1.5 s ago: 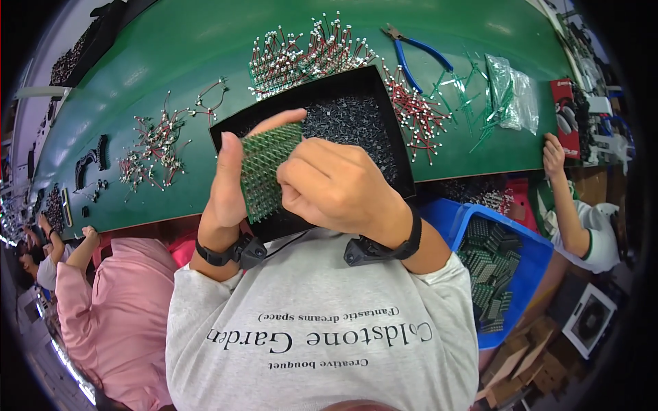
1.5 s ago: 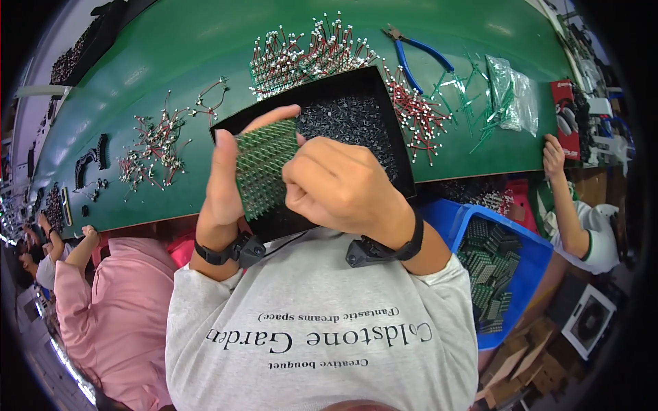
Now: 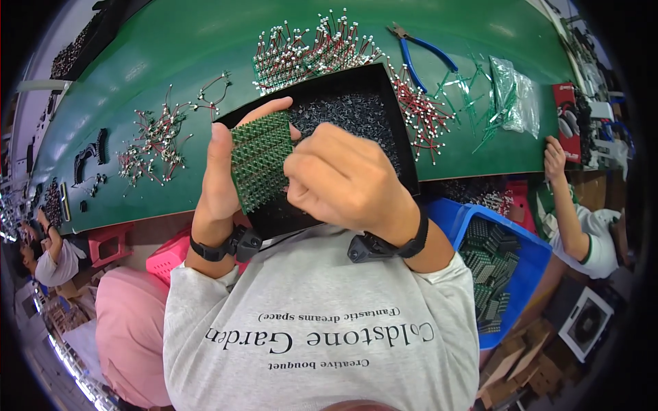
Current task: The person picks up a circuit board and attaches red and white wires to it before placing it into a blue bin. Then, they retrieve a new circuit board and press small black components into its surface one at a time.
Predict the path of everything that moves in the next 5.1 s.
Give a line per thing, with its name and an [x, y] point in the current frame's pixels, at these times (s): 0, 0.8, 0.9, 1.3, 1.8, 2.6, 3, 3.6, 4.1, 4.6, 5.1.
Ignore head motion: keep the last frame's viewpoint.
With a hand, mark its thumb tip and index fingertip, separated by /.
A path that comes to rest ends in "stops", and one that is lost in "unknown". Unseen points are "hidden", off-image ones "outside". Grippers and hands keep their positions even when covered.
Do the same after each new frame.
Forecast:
left hand: [210, 117]/[290, 103] [224, 116]/[300, 104] [210, 112]/[292, 99] [210, 117]/[298, 100] [196, 117]/[289, 96] [215, 113]/[298, 103] [208, 113]/[290, 101] [203, 112]/[288, 99] [200, 113]/[283, 99] [196, 116]/[281, 97] [195, 116]/[285, 97]
right hand: [299, 171]/[290, 167] [283, 189]/[277, 182] [297, 171]/[291, 165] [275, 180]/[268, 169] [275, 197]/[260, 184] [285, 187]/[274, 180] [299, 177]/[291, 174] [295, 178]/[283, 169] [289, 187]/[280, 177] [279, 185]/[270, 176] [287, 186]/[278, 174]

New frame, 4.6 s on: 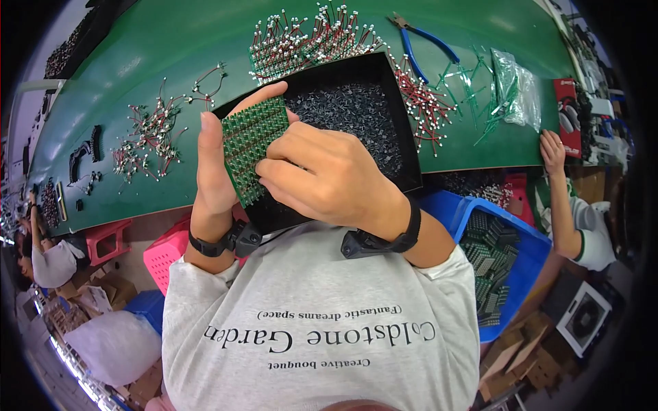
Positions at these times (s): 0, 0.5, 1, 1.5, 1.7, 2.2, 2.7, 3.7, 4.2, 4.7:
left hand: [189, 108]/[278, 86] [187, 108]/[283, 87] [176, 106]/[279, 84] [170, 107]/[276, 84] [176, 104]/[277, 83] [168, 108]/[279, 86] [172, 106]/[274, 87] [166, 116]/[277, 88] [158, 127]/[271, 88] [166, 125]/[272, 91]
right hand: [277, 178]/[267, 169] [285, 179]/[275, 166] [294, 170]/[280, 159] [316, 154]/[313, 151] [300, 165]/[290, 153] [316, 157]/[312, 152] [316, 151]/[309, 148] [296, 187]/[288, 178] [288, 188]/[286, 172] [304, 182]/[292, 178]

